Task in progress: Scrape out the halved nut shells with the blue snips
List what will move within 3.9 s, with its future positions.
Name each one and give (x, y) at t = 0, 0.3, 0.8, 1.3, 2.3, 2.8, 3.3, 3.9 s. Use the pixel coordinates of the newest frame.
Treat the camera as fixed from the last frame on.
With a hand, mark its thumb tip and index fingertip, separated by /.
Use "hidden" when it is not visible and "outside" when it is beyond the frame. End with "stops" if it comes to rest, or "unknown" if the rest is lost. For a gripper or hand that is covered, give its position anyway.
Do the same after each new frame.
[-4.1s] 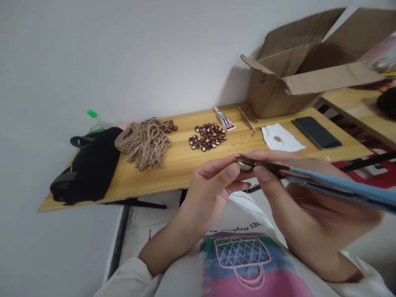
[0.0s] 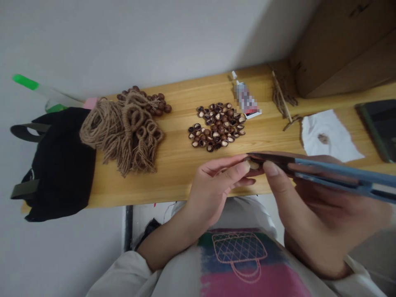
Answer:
blue thread snips: (323, 173) (324, 174) (323, 173) (325, 175) (331, 183) (346, 199) (374, 251) hidden
halved brown nut shell: (253, 163) (254, 166) (253, 164) (254, 163) (256, 168) (260, 179) (263, 199) hidden
left hand: (258, 162)/(246, 155) (261, 167)/(247, 159) (257, 163)/(246, 158) (255, 160)/(247, 157) (258, 165)/(249, 162) (259, 175)/(254, 173) (276, 211)/(257, 191) unknown
right hand: (258, 169)/(272, 160) (260, 170)/(288, 160) (258, 170)/(287, 159) (258, 168)/(273, 155) (261, 172)/(278, 162) (266, 180)/(295, 180) (274, 200)/(282, 203) unknown

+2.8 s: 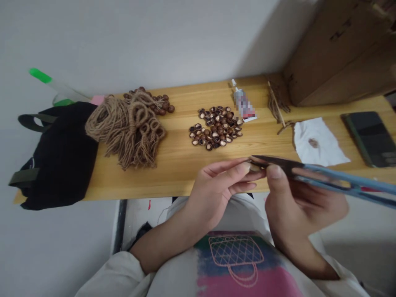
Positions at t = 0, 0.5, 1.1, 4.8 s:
blue thread snips: (325, 178) (343, 214) hidden hidden
halved brown nut shell: (254, 166) (256, 180) hidden hidden
left hand: (253, 161)/(249, 161) (267, 189)/(251, 174) unknown
right hand: (260, 170)/(283, 164) (266, 183)/(272, 180) unknown

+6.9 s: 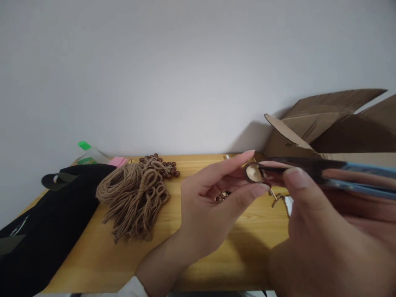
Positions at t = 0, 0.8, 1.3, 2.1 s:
blue thread snips: (337, 175) (326, 169) (319, 170) (313, 166)
halved brown nut shell: (254, 172) (251, 177) (252, 177) (246, 173)
left hand: (272, 193)/(261, 155) (259, 186)/(273, 167) (266, 188)/(269, 171) (260, 185)/(255, 163)
right hand: (280, 167)/(296, 173) (269, 167)/(276, 175) (269, 168)/(279, 170) (272, 165)/(283, 167)

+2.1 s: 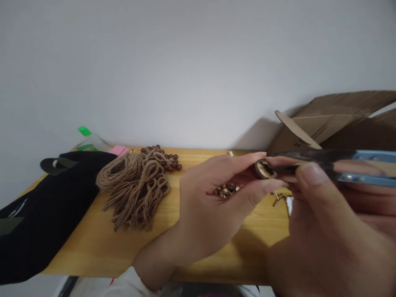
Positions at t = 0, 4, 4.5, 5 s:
blue thread snips: (346, 167) hidden hidden (334, 176)
left hand: (280, 184)/(278, 160) (272, 172)/(288, 166) (268, 169)/(282, 164) (268, 171)/(267, 192)

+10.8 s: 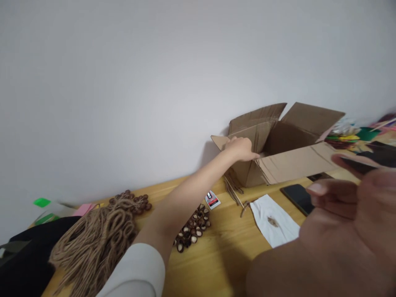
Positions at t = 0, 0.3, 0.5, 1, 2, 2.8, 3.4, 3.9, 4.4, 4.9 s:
blue thread snips: hidden hidden (330, 186) hidden (364, 263) (337, 243) (343, 243) (272, 211) (228, 190) (227, 191)
left hand: (259, 154)/(253, 151) (261, 142)/(263, 143) (250, 167)/(261, 170) (228, 218)/(231, 211) (261, 223)/(255, 212) (274, 209)/(269, 199) (221, 251)/(224, 239) (169, 223)/(171, 218) (166, 228)/(172, 223) (166, 231)/(172, 224)

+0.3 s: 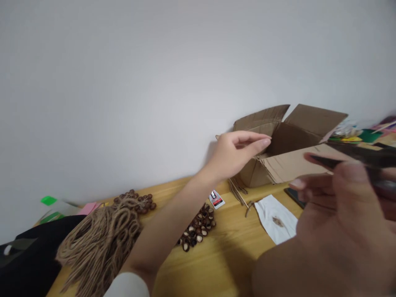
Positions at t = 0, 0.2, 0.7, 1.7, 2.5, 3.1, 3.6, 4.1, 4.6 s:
blue thread snips: hidden (344, 177) hidden (372, 262) (344, 244) (350, 243) (277, 211) (232, 190) (232, 191)
left hand: (269, 141)/(270, 142) (264, 161)/(275, 165) (249, 206)/(252, 199) (267, 222)/(260, 212) (279, 210)/(274, 199) (227, 251)/(230, 239) (174, 223)/(175, 218) (171, 228)/(177, 222) (171, 230)/(177, 223)

